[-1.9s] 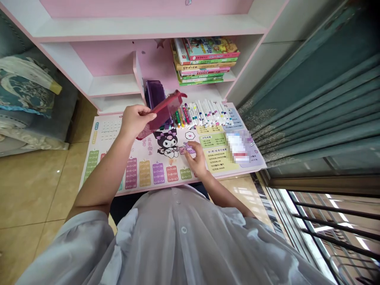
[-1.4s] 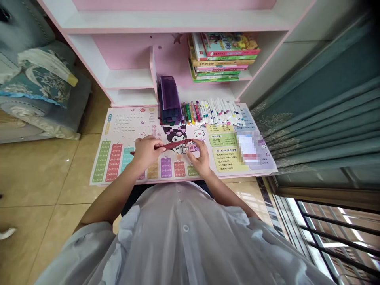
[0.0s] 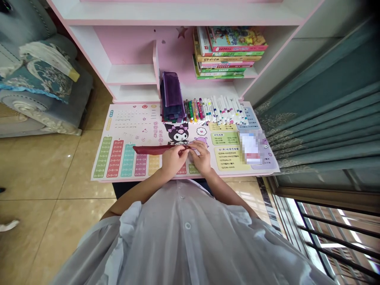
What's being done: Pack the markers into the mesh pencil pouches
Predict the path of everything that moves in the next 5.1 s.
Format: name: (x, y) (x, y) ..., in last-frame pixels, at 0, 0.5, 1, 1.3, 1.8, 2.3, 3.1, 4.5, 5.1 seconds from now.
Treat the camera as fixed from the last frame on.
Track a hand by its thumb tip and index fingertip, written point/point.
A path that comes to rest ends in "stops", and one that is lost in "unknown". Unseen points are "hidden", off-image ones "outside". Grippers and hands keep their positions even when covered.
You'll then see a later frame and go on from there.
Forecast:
red mesh pencil pouch: (161, 150) (160, 149) (162, 148) (162, 148) (168, 147) (168, 147) (169, 147) (176, 145) (175, 145)
left hand: (187, 151)/(185, 152) (182, 149)/(181, 152) (176, 147)/(176, 151) (172, 147)/(172, 151) (164, 146)/(163, 150) (158, 146)/(157, 149) (143, 145)/(142, 147) (162, 145)/(164, 150) (171, 148)/(171, 152)
right hand: (189, 149)/(187, 147) (187, 149)/(185, 148) (189, 148)/(188, 147) (189, 148)/(187, 147) (191, 147)/(190, 146) (192, 147)/(190, 146) (196, 146)/(195, 144) (195, 139)/(193, 138) (177, 146)/(183, 150)

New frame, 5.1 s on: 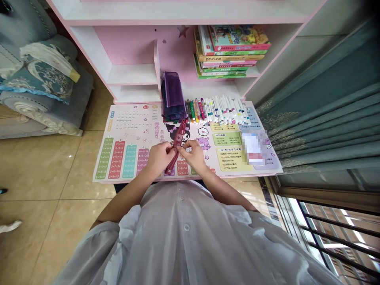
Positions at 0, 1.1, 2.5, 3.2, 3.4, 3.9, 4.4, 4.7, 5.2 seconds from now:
pink marker: (197, 109) (197, 108) (183, 138) (176, 137) hidden hidden hidden hidden hidden
right hand: (178, 147)/(185, 151) (198, 113)/(200, 114) (186, 146)/(187, 149) (177, 146)/(178, 148) (176, 144)/(177, 145) (177, 142)/(182, 143) (194, 114)/(195, 115) (191, 114)/(195, 111) (197, 116)/(197, 117)

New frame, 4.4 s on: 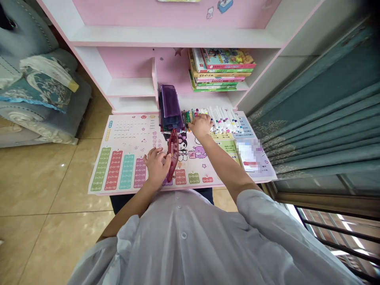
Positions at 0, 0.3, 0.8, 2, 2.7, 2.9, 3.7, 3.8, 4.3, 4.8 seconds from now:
green marker: (188, 118) (188, 118) (190, 119) (172, 151) stops
yellow marker: (191, 120) (191, 120) (191, 120) (191, 120) (191, 120) (191, 120) (191, 118) (187, 122) (173, 144) (172, 146)
right hand: (190, 124)/(192, 124) (188, 124)/(191, 121) (193, 126)/(194, 127) (176, 148)/(175, 147) (194, 122)/(196, 121) (192, 123)/(196, 119) (192, 126)/(194, 125) (189, 131)/(189, 133) (174, 153)/(176, 155) (171, 151)/(173, 155)

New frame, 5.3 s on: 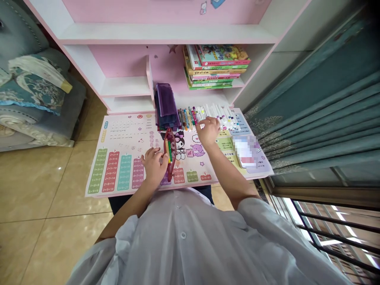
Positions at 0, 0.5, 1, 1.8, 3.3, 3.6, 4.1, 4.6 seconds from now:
purple marker: (197, 116) (197, 116) (197, 116) (184, 138) (171, 148) (171, 148) (171, 148) hidden
magenta marker: (194, 117) (194, 117) (194, 117) (194, 117) (194, 117) (194, 117) (195, 117) (176, 142)
right hand: (199, 125)/(197, 125) (198, 122)/(201, 120) (198, 120)/(201, 118) (189, 145)/(189, 147) (194, 127)/(193, 128) (196, 124)/(198, 121) (197, 125)/(199, 123) (178, 152)/(180, 155)

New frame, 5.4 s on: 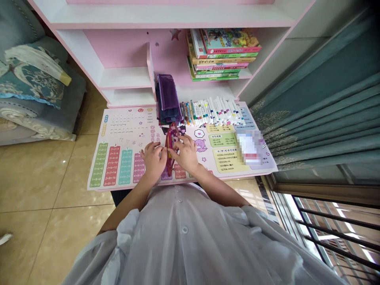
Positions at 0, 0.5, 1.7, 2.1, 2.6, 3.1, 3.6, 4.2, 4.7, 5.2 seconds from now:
teal marker: (192, 111) (193, 108) (172, 140) (169, 141) (170, 145) (170, 145) (170, 145) hidden hidden hidden
peach marker: (188, 112) (188, 112) (188, 112) (188, 112) (188, 112) (189, 112) (187, 118) (174, 141) (173, 145) (173, 145)
right hand: (170, 149)/(173, 150) (194, 113)/(198, 113) (171, 149)/(174, 152) (169, 147)/(172, 149) (194, 121)/(196, 120) (192, 117)/(198, 116) (194, 132)/(194, 134) (176, 149)/(178, 151) (192, 120)/(193, 116) (190, 115)/(193, 113)

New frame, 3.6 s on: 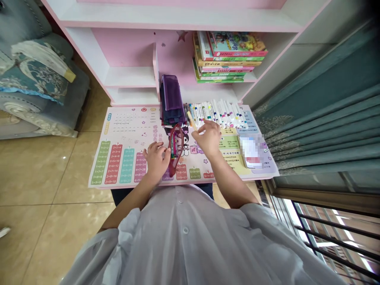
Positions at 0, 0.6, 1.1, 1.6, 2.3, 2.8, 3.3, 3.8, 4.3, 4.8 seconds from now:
peach marker: (191, 120) (177, 141) (175, 145) (175, 145) hidden hidden hidden hidden hidden hidden
blue marker: (188, 112) (188, 112) (188, 112) (189, 112) (180, 140) (176, 142) stops
gray marker: (185, 113) (185, 113) (185, 113) (185, 113) (185, 113) (185, 113) (185, 113) (185, 113) (188, 110) (186, 139)
right hand: (196, 133)/(197, 135) (178, 149)/(180, 152) (195, 121)/(196, 117) (193, 116)/(196, 114) (182, 150)/(185, 154) (177, 149)/(179, 153) (193, 120)/(194, 119) (189, 117)/(192, 115) (190, 115)/(193, 113) (189, 148)/(191, 152)

